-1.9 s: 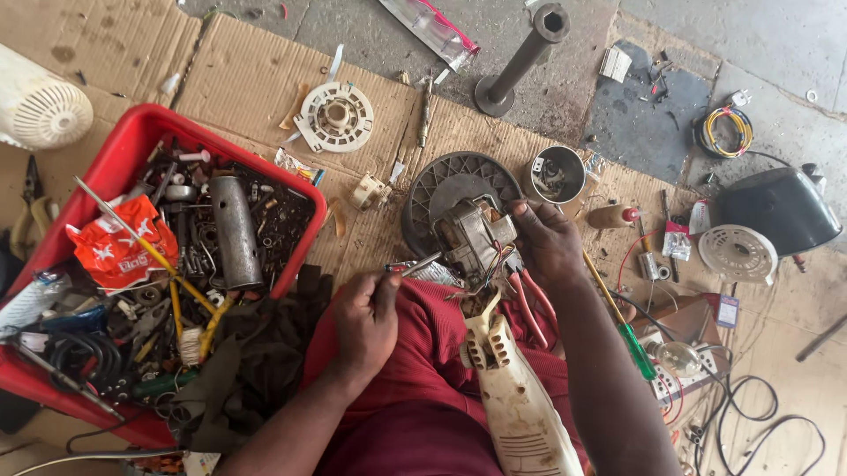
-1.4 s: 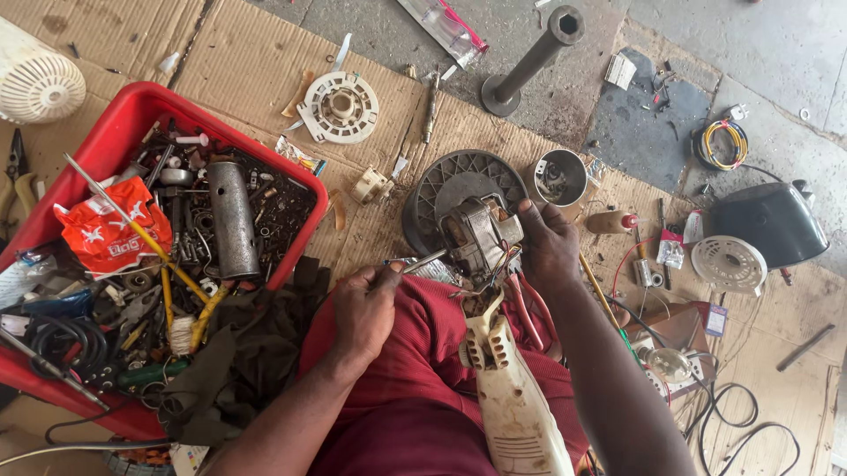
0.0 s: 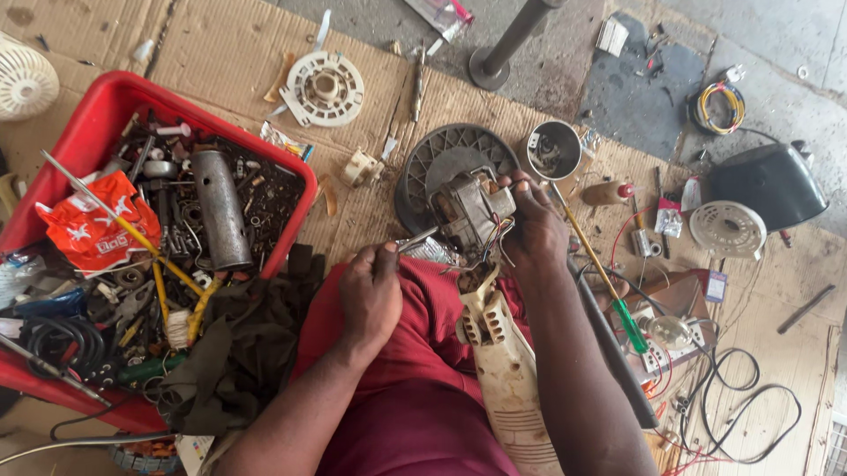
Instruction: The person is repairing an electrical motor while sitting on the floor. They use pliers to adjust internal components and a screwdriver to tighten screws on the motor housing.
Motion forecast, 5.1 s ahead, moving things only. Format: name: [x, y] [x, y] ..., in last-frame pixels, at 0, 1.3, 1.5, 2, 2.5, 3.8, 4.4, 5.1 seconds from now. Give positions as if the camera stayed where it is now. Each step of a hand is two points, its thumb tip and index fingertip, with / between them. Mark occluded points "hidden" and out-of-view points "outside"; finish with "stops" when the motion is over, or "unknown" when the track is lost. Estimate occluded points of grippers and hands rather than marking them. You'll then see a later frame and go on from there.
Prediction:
metal electric fan motor: [474, 212] [480, 217] [488, 223] [478, 208] [460, 275] [507, 186] [490, 208] [474, 197]
red-handled pliers: hidden [515, 257] [511, 254] [593, 262] [657, 297] [549, 268] [522, 258] [509, 260]
left hand: [389, 245]/[394, 254] [420, 200]/[415, 199] [492, 184]/[433, 190] [507, 211]/[456, 199] [473, 311]/[447, 221] [548, 189]/[465, 165] [396, 245]/[390, 238] [391, 230]/[387, 236]
right hand: [524, 182]/[518, 172] [515, 273]/[533, 261] [507, 264]/[527, 259] [586, 288]/[576, 260] [586, 341]/[593, 318] [535, 293]/[547, 254] [519, 283]/[527, 262] [524, 174]/[518, 161]

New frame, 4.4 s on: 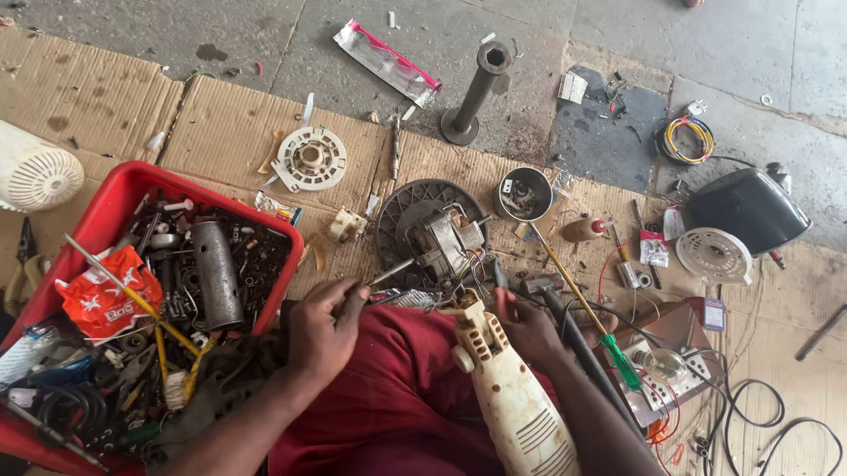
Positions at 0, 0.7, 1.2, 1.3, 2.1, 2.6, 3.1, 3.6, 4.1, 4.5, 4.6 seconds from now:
red-handled pliers: [502, 294] [478, 294] [478, 294] [478, 294] [489, 287] [545, 277] [503, 270] [571, 250] [493, 317] stops
left hand: [366, 288]/[362, 283] [364, 275]/[362, 282] [361, 273]/[363, 285] [363, 270]/[363, 286] [487, 226]/[403, 218] [470, 272]/[406, 214] [474, 291]/[409, 222] [469, 277]/[408, 223] [394, 270]/[377, 262] [368, 286]/[366, 282] [373, 286]/[366, 284]
right hand: [502, 319]/[509, 298] [484, 215]/[479, 204] [480, 209]/[474, 201] [485, 211]/[480, 206] [473, 303]/[496, 305] [533, 322]/[542, 263] [515, 324]/[523, 283] [541, 310]/[547, 272] [518, 238]/[514, 231] [493, 224]/[485, 209] [489, 223]/[482, 208]

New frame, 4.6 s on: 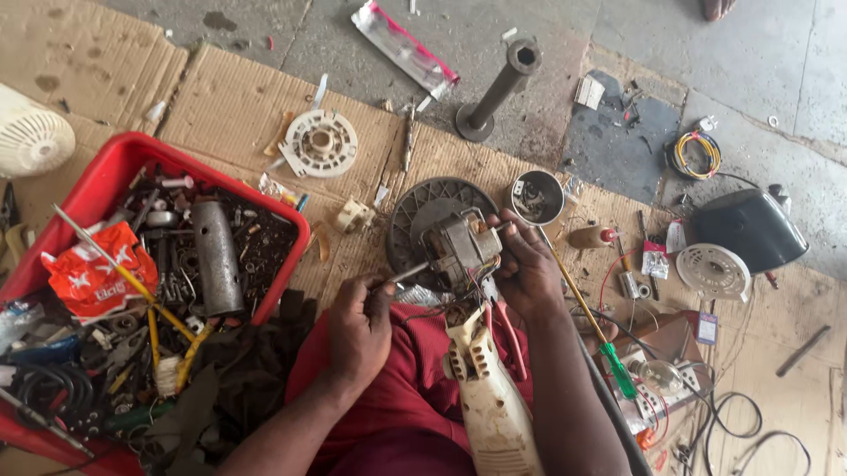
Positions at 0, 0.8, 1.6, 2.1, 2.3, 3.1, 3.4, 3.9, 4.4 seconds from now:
metal electric fan motor: [464, 250] [464, 248] [468, 247] [468, 247] [468, 247] [468, 247] [468, 247] [468, 247] [466, 232]
cream plastic fan stand housing: [491, 403] [491, 403] [491, 403] [491, 403] [491, 403] [491, 403] [491, 403] [491, 403] [500, 428]
dark olive cloth rag: [245, 390] [245, 390] [226, 395] [302, 405] [345, 354] [263, 405] [207, 401] [144, 404] [144, 404]
left hand: [389, 286]/[382, 283] [384, 276]/[383, 282] [199, 412]/[189, 385] [270, 422]/[311, 379] [282, 457]/[338, 374] [247, 354]/[279, 325] [210, 406]/[180, 379] [398, 315]/[376, 265] [532, 263]/[457, 210]
right hand: [513, 228]/[505, 211] [508, 221]/[504, 213] [578, 296]/[556, 265] [298, 388]/[313, 336] [330, 296]/[332, 279] [300, 428]/[296, 411] outside [520, 353]/[515, 352] [507, 367]/[485, 360]

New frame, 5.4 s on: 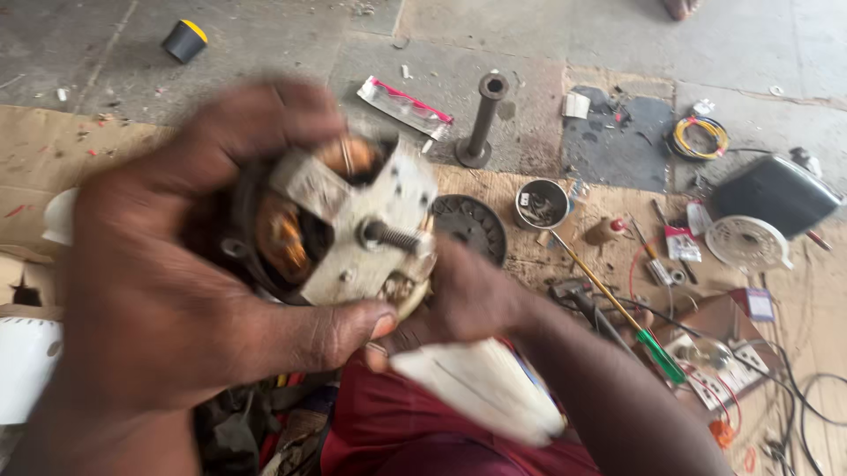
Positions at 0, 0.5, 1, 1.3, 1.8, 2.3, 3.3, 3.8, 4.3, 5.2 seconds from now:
metal electric fan motor: [331, 218] [548, 232] [755, 227] [763, 203] [634, 264] [626, 302] [618, 265] [637, 245] [662, 247] [671, 252]
red-handled pliers: hidden hidden hidden hidden hidden hidden hidden [719, 351] outside outside
left hand: [377, 326]/[335, 147] [574, 336]/[661, 212] [663, 344]/[796, 280] [665, 320]/[784, 270] [625, 317]/[725, 275] [654, 407]/[742, 289] [645, 369]/[713, 214] [686, 354]/[724, 193] [691, 341]/[780, 202] [701, 346]/[797, 207]
right hand: [394, 352]/[369, 272] [492, 273]/[495, 232] [533, 281]/[545, 255] [537, 285]/[549, 264] [537, 291]/[546, 276] [557, 275]/[563, 263] [579, 271]/[577, 261] [736, 406]/[671, 406] outside outside

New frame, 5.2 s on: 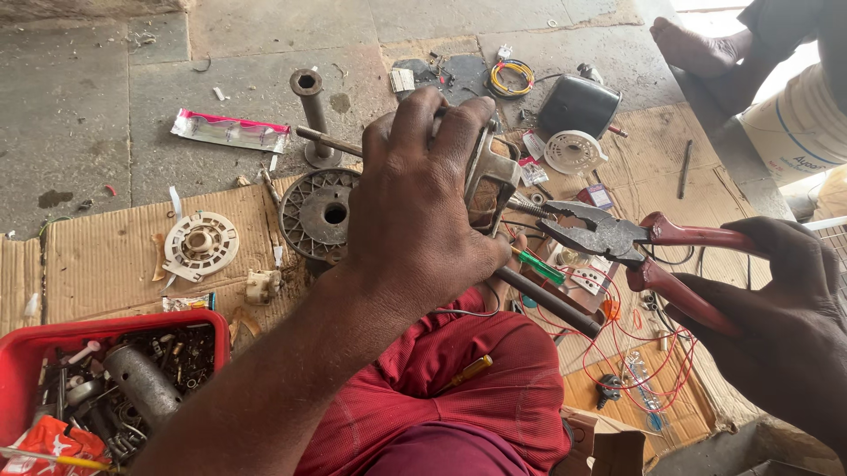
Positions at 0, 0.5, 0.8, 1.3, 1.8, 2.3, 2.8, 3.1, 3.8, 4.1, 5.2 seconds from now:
metal electric fan motor: [470, 182] [458, 244] [439, 328] [390, 385] [414, 350] [402, 347] [400, 345] [402, 357] [406, 348] [336, 282] [332, 205]
red-handled pliers: [638, 251] [638, 291] [622, 353] [629, 346] [636, 339] [596, 331] [608, 335] [620, 347] [609, 334] [518, 339] [589, 240]
left hand: [494, 242]/[488, 104] [500, 341]/[485, 159] [480, 409]/[462, 265] [437, 441]/[435, 340] [451, 407]/[459, 317] [435, 407]/[448, 306] [423, 410]/[442, 313] [425, 422]/[446, 327] [449, 417]/[423, 266] [390, 381]/[350, 211] [371, 262]/[295, 137]
right hand: [671, 310]/[656, 269] [660, 320]/[723, 244] [665, 360]/[710, 289] unknown

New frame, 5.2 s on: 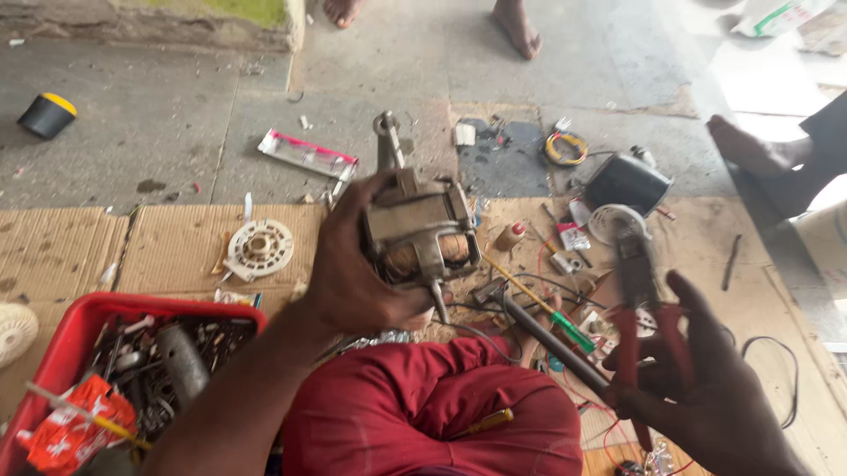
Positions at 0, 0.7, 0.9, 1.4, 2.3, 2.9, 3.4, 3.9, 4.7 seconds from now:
metal electric fan motor: [418, 234] [466, 271] [466, 286] [437, 294] [451, 420] [460, 430] [441, 446] [445, 448] [451, 376]
red-handled pliers: [643, 311] [797, 348] [637, 302] [609, 339] [526, 451] stops
left hand: [440, 291]/[401, 172] [465, 320]/[454, 192] [465, 321]/[453, 196] [440, 334]/[427, 204] [442, 470]/[465, 369] outside/[473, 384] [427, 455]/[450, 427] [438, 467]/[461, 441] [446, 417]/[439, 305]
right hand: [625, 392]/[674, 291] [661, 375]/[628, 361] [584, 365]/[598, 361] [553, 384]/[550, 347] [491, 276]/[461, 268] [488, 284]/[468, 278] [504, 328]/[470, 323] [525, 354]/[499, 348] [550, 274]/[545, 229]

